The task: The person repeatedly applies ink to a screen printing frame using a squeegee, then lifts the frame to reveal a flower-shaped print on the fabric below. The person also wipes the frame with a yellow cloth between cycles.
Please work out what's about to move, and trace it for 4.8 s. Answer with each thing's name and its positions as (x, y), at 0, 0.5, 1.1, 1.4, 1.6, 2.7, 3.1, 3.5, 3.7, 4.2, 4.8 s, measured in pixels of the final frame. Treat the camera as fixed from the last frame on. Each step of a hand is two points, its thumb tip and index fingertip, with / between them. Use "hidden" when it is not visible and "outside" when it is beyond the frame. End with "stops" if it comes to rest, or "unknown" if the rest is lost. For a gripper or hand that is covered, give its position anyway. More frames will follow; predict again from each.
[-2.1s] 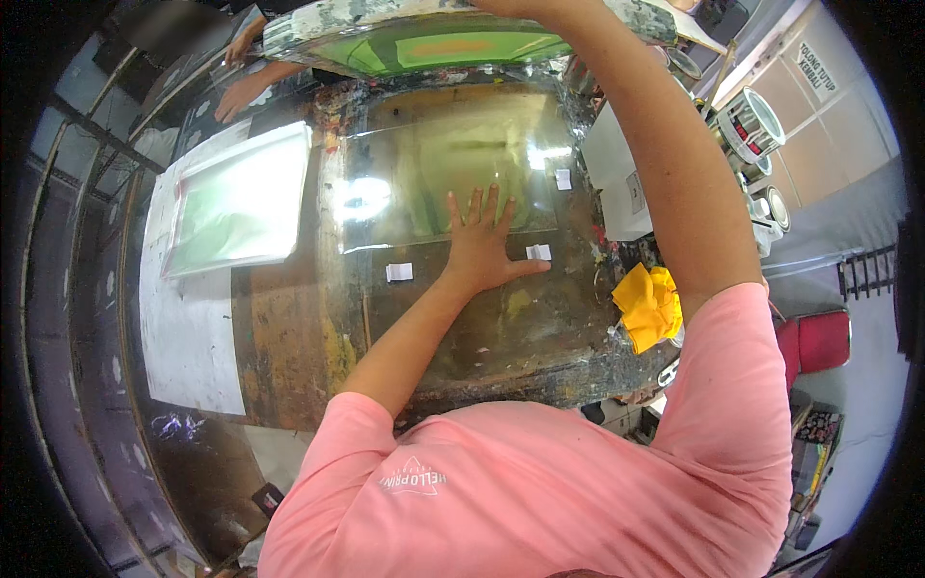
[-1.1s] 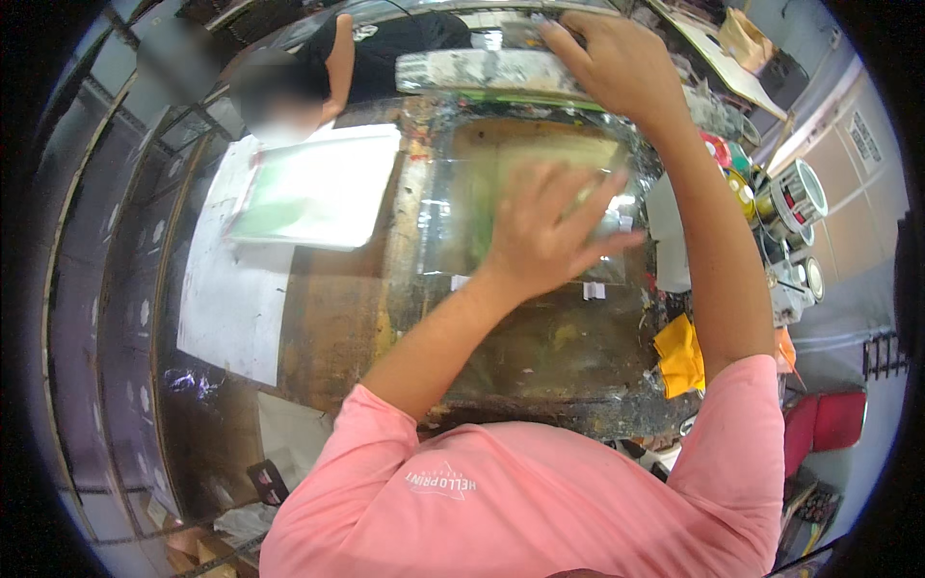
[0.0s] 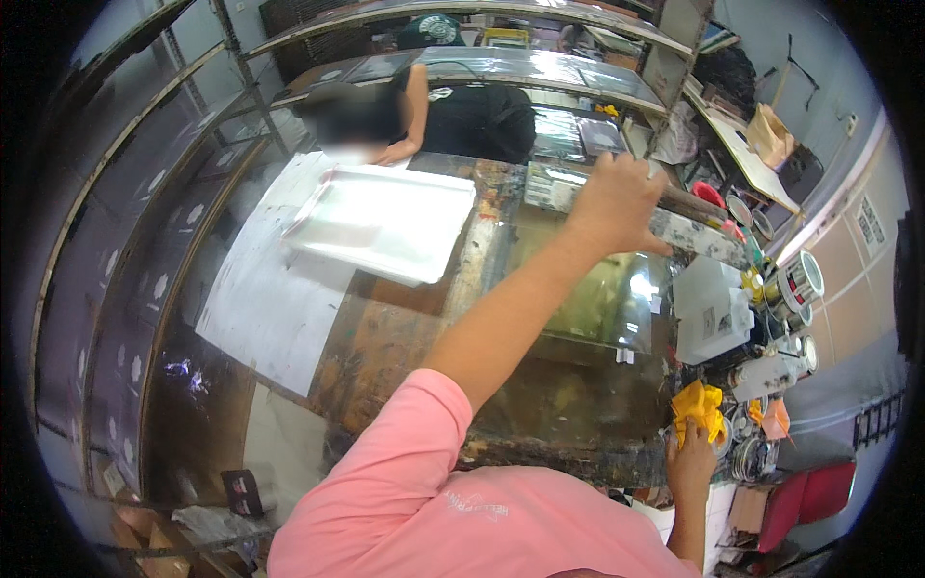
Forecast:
screen printing frame: (622, 214) (613, 218) (636, 219) (637, 220) (643, 213) (663, 188) (669, 188) (670, 183) (675, 185) (670, 183) (664, 186)
wooden squeegee: (679, 199) (675, 209) (678, 205) (679, 201) (676, 190) (682, 153) stops
large yellow cloth: (697, 410) (699, 409) (693, 412) (693, 415) (696, 413) (619, 407) (605, 400) (627, 260) (616, 234) (631, 242) (698, 310)
left hand: (662, 252)/(650, 186) (664, 262)/(650, 203) (660, 256)/(653, 186) (660, 251)/(649, 178) (663, 242)/(649, 165) (667, 205)/(642, 121) (668, 197)/(638, 118) stops
right hand: (673, 438)/(690, 419) (681, 440)/(702, 417) (677, 440)/(717, 407) (683, 439)/(716, 410) (680, 441)/(704, 419) (578, 430)/(590, 394) (597, 387)/(599, 373) (646, 228)/(636, 224) (634, 198)/(626, 193) (648, 196)/(636, 190) (713, 281)/(697, 268)

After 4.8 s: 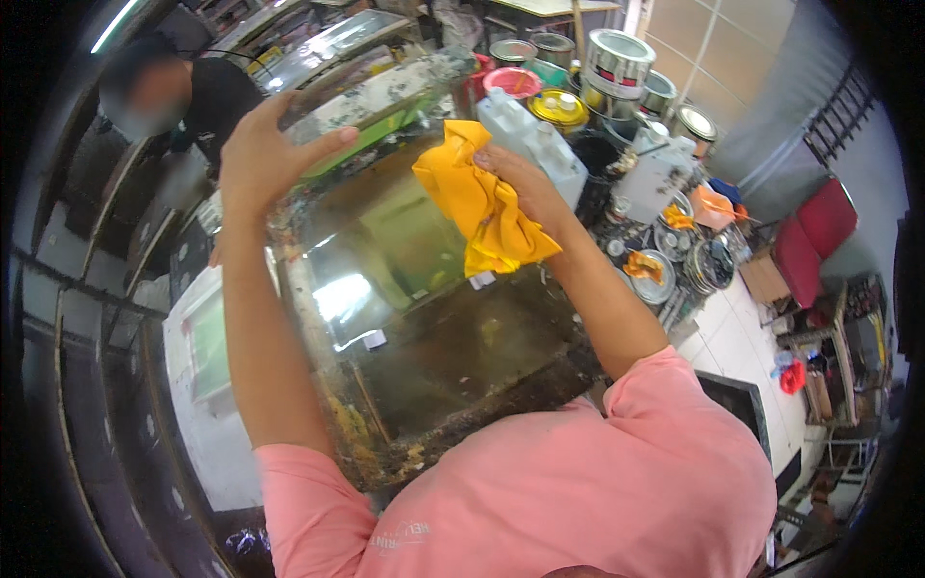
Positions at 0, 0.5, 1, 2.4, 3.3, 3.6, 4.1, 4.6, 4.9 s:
screen printing frame: (354, 123) (357, 129) (359, 135) (395, 236) (397, 238) (400, 240) (403, 238) (397, 235) (398, 232)
wooden squeegee: (335, 81) hidden hidden (424, 293) (430, 300) (414, 279) (360, 188) (371, 192) (366, 177)
large yellow cloth: (480, 202) (661, 274) (612, 279) (570, 284) stops
right hand: (478, 158)/(455, 159) (679, 251)/(667, 234) (603, 298)/(609, 284) (439, 296)/(427, 275) (445, 316)/(436, 292) (423, 291)/(416, 266) (359, 195)/(371, 179) (370, 200)/(376, 184) (367, 184)/(375, 166)

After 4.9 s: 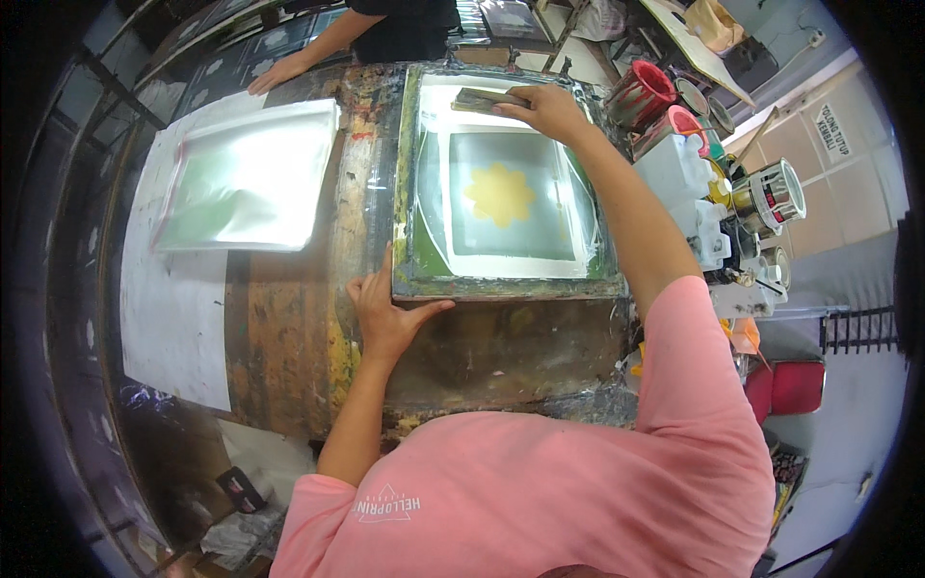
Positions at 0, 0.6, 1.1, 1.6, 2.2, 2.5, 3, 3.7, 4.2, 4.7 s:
screen printing frame: (503, 182) (498, 187) (503, 186) (498, 196) (505, 192) (506, 187) (547, 140) (524, 66) (530, 65) (513, 68)
wooden squeegee: (494, 103) (491, 166) (504, 257) (486, 187) (490, 142) (506, 255) (540, 94) hidden hidden hidden
left hand: (446, 309)/(392, 245) (448, 309)/(387, 248) (442, 303)/(389, 247) (440, 319)/(395, 265) (443, 311)/(382, 248) (440, 299)/(383, 244) (400, 160)/(352, 126) (452, 340)/(435, 313) (448, 331)/(424, 299) (448, 293)/(392, 250)
right hand: (495, 111)/(506, 98) (494, 182)/(506, 165) (509, 276)/(519, 252) (490, 207)/(498, 182) (488, 154)/(500, 143) (505, 262)/(525, 245) (543, 102)/(578, 94) outside/(571, 9) outside/(571, 7) outside/(588, 16)

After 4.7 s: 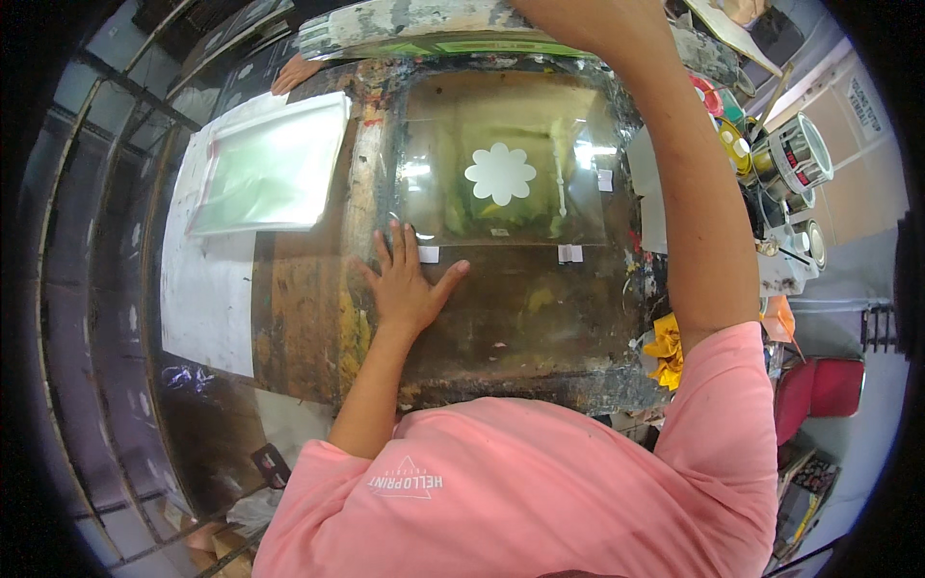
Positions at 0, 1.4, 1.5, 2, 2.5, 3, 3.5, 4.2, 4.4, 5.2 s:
screen printing frame: (462, 36) (549, 129) (559, 127) (543, 152) (520, 154) (509, 147) (490, 144) (504, 142) (509, 137) (525, 119)
wooden squeegee: hidden hidden hidden (522, 200) (532, 217) (541, 227) (520, 220) (542, 206) (557, 193) (562, 182)
small stained orange rag: hidden (718, 339) (718, 339) (722, 328) (725, 317) (558, 112) (572, 187) (603, 137) (678, 211) hidden
left hand: (458, 265)/(405, 225) (507, 174)/(477, 69) (502, 174)/(481, 78) (473, 222)/(495, 162) (495, 248)/(519, 191) (510, 239)/(536, 205) (505, 230)/(538, 204) (510, 233)/(536, 180) (512, 227)/(536, 163) (515, 219)/(531, 143)
right hand: outside (479, 110)/(495, 93) (484, 120)/(496, 98) (695, 319)/(699, 296) (725, 335)/(729, 322) (568, 119)/(573, 110) (582, 186)/(590, 185) (624, 151)/(624, 145) (681, 221)/(678, 205) (593, 139)/(578, 126)

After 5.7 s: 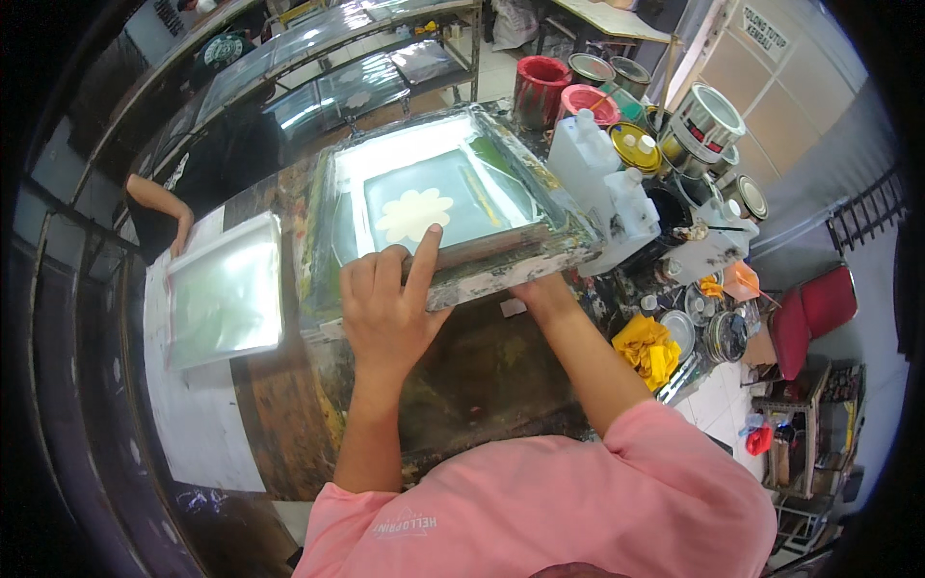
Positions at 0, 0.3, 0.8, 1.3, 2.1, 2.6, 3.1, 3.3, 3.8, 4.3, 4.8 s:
screen printing frame: (431, 207) (443, 197) (456, 208) (460, 213) (439, 207) (430, 195) (433, 194) (434, 191) (433, 191) (433, 198) (430, 198)
wooden squeegee: (477, 249) (482, 241) (467, 230) (463, 227) (477, 248) (481, 248) (482, 246) (483, 243) (481, 240) (481, 247) (479, 247)
large yellow cloth: (647, 350) (647, 350) (647, 350) (635, 350) (512, 306) hidden hidden hidden hidden (518, 321) (520, 320)
small stained orange rag: hidden hidden (666, 319) (687, 331) stops
left hand: (443, 296)/(438, 227) (448, 292)/(444, 221) (428, 284)/(428, 210) (428, 276)/(425, 205) (471, 302)/(430, 228) (478, 299)/(438, 229) (475, 296)/(438, 225) (476, 298)/(436, 223) (472, 290)/(433, 219) (471, 295)/(435, 228) (475, 298)/(434, 227)
right hand: (517, 215)/(497, 204) (498, 169)/(484, 161) (663, 335)/(660, 327) (635, 351)/(649, 326) (526, 243)/(507, 241) (506, 171)/(484, 169) (516, 183)/(493, 181) (503, 167)/(481, 166) (515, 181)/(492, 179) (541, 216)/(514, 216) (505, 176)/(482, 177)

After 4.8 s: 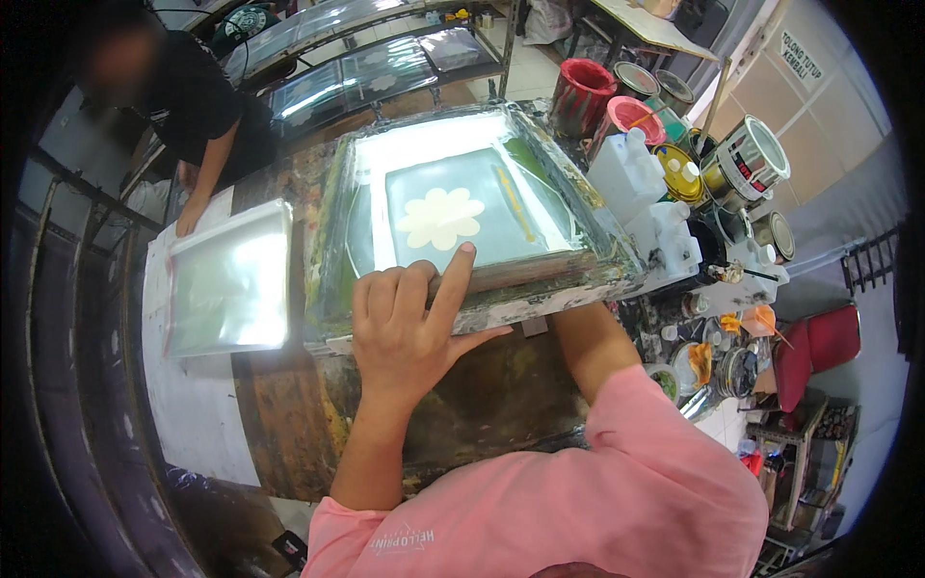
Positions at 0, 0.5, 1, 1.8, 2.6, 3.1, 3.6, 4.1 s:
screen printing frame: (460, 214) (460, 209) (464, 209) (469, 220) (493, 221) (458, 214) (376, 187) (380, 158)
wooden squeegee: (509, 273) (515, 262) (512, 269) (507, 254) (498, 199) (448, 168) (393, 138) (371, 116)
large yellow cloth: (537, 339) (539, 339) (540, 338) (578, 324) (644, 392) (639, 406) stops
left hand: (499, 325)/(463, 249) (498, 320)/(461, 238) (495, 317)/(465, 243) (495, 313)/(459, 232) (494, 282)/(446, 178) (491, 253)/(432, 105) (281, 314)/(261, 297) (240, 297)/(242, 289)
right hand: (532, 184)/(507, 182) (534, 177)/(510, 175) (571, 226)/(542, 223) (599, 258)/(562, 257) (640, 382)/(657, 368) (448, 198)/(465, 174) (409, 131)/(477, 125) (383, 116)/(453, 105)

